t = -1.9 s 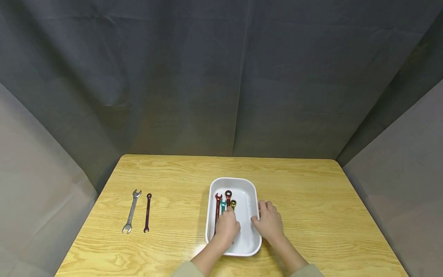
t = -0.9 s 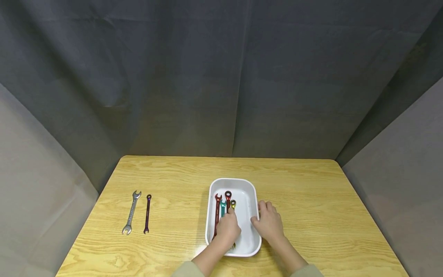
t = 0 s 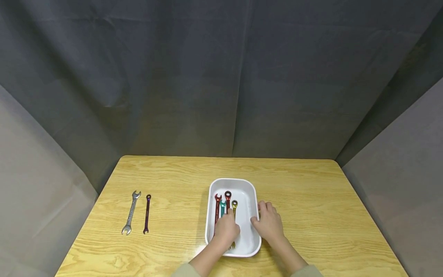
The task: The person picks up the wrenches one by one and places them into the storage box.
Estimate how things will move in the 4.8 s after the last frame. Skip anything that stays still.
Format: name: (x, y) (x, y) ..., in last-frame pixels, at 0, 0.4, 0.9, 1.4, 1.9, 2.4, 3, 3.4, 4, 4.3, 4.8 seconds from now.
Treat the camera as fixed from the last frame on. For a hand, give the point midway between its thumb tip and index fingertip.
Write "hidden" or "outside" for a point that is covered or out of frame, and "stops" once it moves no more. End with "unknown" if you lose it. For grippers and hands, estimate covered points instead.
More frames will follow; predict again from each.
left hand: (239, 216) (235, 211) (235, 209) (230, 206) (219, 203) (207, 203) (192, 203) (183, 204) (171, 206) (166, 206) (161, 206)

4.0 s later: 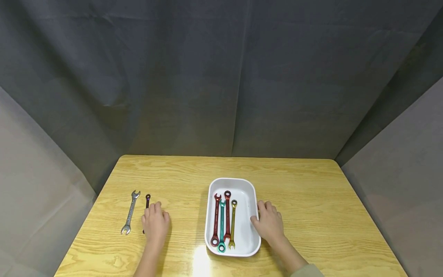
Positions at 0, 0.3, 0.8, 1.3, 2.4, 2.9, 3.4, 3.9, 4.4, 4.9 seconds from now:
left hand: (171, 206) (166, 206) (160, 205) (160, 207) (155, 209) (154, 208) (155, 208) (155, 208) (156, 209) (162, 206)

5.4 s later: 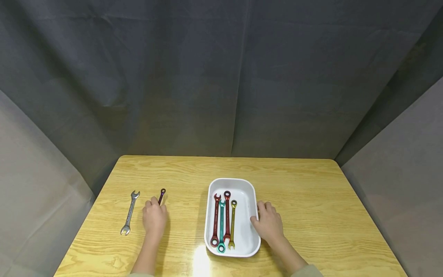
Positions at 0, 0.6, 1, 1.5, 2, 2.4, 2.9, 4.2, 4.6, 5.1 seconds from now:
small purple combination wrench: (156, 209) (168, 206) (176, 205) (184, 204) (194, 203) (203, 204) (214, 207) (229, 224) (230, 227) (231, 229)
left hand: (167, 202) (178, 200) (187, 199) (194, 198) (204, 198) (213, 198) (222, 201) (237, 213) stops

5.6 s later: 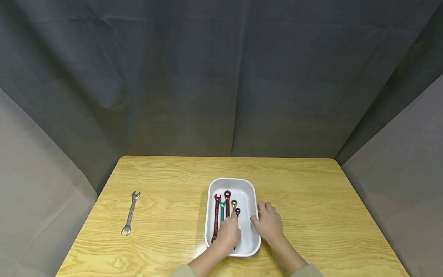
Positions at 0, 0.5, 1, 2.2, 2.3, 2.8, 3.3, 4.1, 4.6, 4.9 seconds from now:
left hand: (241, 218) (242, 220) (243, 220) (239, 216) (239, 214) (234, 209) (228, 206) (209, 201) (194, 200) (185, 200)

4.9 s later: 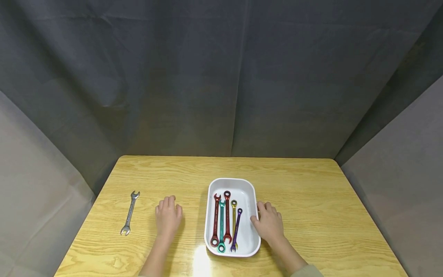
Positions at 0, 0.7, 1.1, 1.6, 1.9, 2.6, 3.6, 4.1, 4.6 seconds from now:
left hand: (185, 201) (168, 200) (160, 201) (152, 202) (145, 202) (143, 205) (140, 207) stops

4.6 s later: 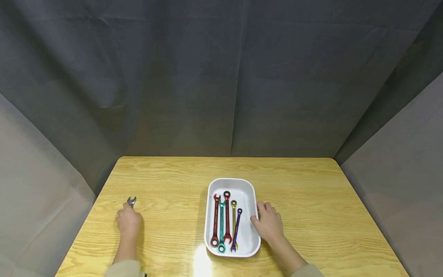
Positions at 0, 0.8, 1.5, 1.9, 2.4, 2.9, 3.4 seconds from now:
silver open-ended wrench: (128, 218) (130, 219) (137, 214) (143, 211) (149, 210) (157, 208) (166, 206)
left hand: (139, 209) (142, 211) (150, 204) (156, 203) (162, 201) (169, 200) (178, 199)

